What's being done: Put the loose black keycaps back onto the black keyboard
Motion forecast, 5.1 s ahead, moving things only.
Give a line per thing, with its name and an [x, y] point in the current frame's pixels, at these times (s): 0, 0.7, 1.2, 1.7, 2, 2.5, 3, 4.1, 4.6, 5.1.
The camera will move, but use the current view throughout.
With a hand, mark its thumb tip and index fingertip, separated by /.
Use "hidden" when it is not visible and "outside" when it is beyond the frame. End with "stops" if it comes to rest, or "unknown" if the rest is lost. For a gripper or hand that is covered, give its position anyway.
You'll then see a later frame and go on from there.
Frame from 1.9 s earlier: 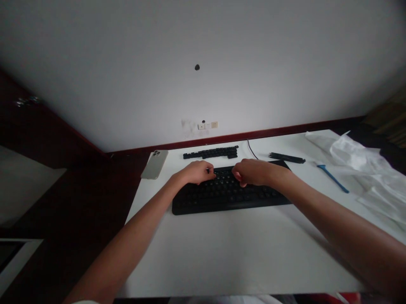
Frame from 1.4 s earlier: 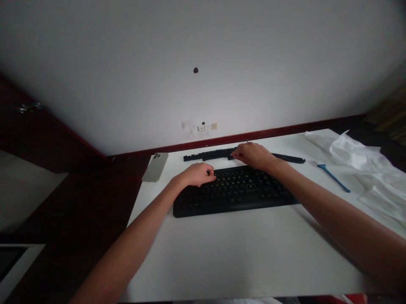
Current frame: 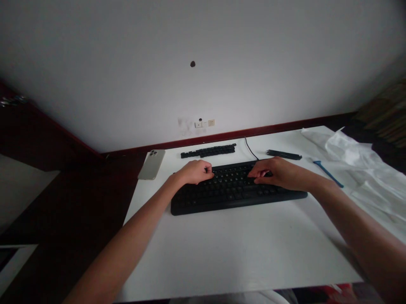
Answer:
left hand: [214, 176]/[208, 178] [214, 176]/[208, 178] [233, 179]/[234, 179] [236, 182]/[234, 184] [239, 188]/[235, 186] [251, 201]/[252, 190] [252, 204]/[249, 196] [245, 203]/[245, 188] [196, 157]/[197, 152] [201, 159]/[202, 155]

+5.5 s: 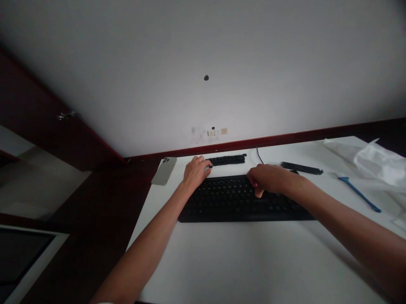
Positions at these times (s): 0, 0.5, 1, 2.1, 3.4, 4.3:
black keycap: [207, 167] [207, 170] [204, 169] [210, 185] [213, 187] [217, 184]
left hand: [210, 168]/[211, 167] [208, 170]/[208, 172] [206, 173]/[209, 171] [211, 192]/[215, 191] [210, 194]/[213, 191] [210, 190]/[216, 182]
right hand: [263, 193]/[257, 188] [264, 193]/[257, 188] [263, 193]/[257, 188] [260, 195]/[260, 191] [260, 195]/[261, 191] [222, 195]/[210, 193]

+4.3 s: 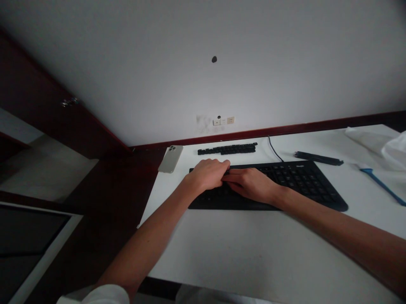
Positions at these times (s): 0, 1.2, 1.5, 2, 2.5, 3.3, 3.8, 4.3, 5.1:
left hand: [219, 178]/[226, 171] [216, 178]/[221, 178] [216, 179]/[219, 179] [239, 203]/[254, 186] [243, 200]/[260, 180] [242, 193]/[265, 176] [241, 196]/[264, 177] [241, 196]/[261, 177] [240, 193]/[262, 172]
right hand: [232, 184]/[219, 181] [227, 197]/[219, 180] [230, 212]/[220, 180] [231, 209]/[233, 197] [230, 208]/[238, 199] [232, 208]/[237, 196] [231, 209]/[237, 198] [231, 209]/[237, 199] [228, 202]/[234, 193]

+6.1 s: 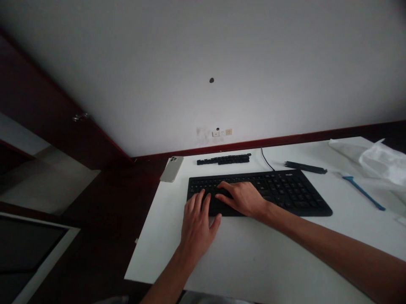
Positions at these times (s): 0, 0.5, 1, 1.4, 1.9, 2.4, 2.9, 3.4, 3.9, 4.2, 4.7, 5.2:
left hand: [216, 213]/[211, 195] [218, 212]/[211, 195] [217, 212]/[211, 195] [217, 212]/[210, 194] [218, 212]/[211, 194] [218, 212]/[211, 195] [217, 212]/[211, 195] [210, 176]/[211, 175] [203, 169]/[196, 173] stops
right hand: [217, 195]/[219, 187] [217, 195]/[219, 187] [218, 194]/[219, 185] [219, 194]/[218, 186] [218, 194]/[219, 187] [218, 194]/[219, 187] [219, 194]/[219, 187] [219, 195]/[220, 188] [220, 193]/[218, 187] [225, 176]/[218, 171] [224, 164]/[217, 161] [222, 165]/[216, 163]

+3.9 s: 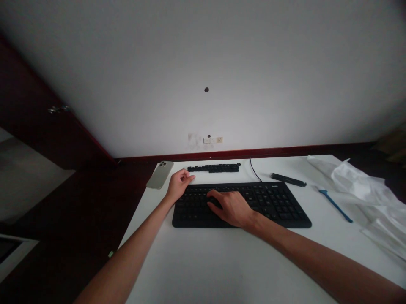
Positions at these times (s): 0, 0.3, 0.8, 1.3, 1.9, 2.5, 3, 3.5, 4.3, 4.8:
black keycap: [211, 171] [211, 171] [211, 171] [210, 171] [211, 177] [214, 177] [212, 194] [212, 196] [212, 195] hidden
right hand: [210, 204]/[209, 197] [216, 185]/[209, 180] [216, 173]/[208, 169] [213, 174]/[207, 171] [211, 178]/[211, 179] [214, 178]/[211, 178] [211, 198]/[209, 196] [212, 198]/[209, 198] [213, 198]/[212, 198] [213, 198]/[212, 189]

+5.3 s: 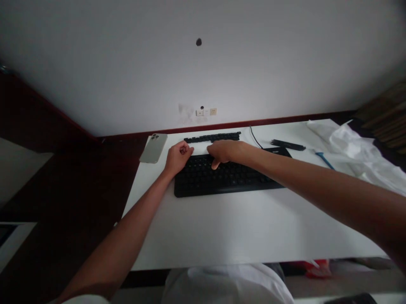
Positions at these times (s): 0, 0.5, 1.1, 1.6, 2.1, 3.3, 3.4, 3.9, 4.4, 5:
black keycap: hidden hidden hidden hidden hidden [213, 141] [214, 142] [218, 148] [218, 151] [219, 165]
right hand: [215, 171]/[214, 158] [213, 170]/[211, 156] [215, 169]/[211, 159] [216, 170]/[211, 158] [216, 169]/[211, 160] [218, 144]/[212, 144] [218, 144]/[213, 146] [219, 147]/[218, 151] [220, 150]/[214, 150] [221, 165]/[216, 166]

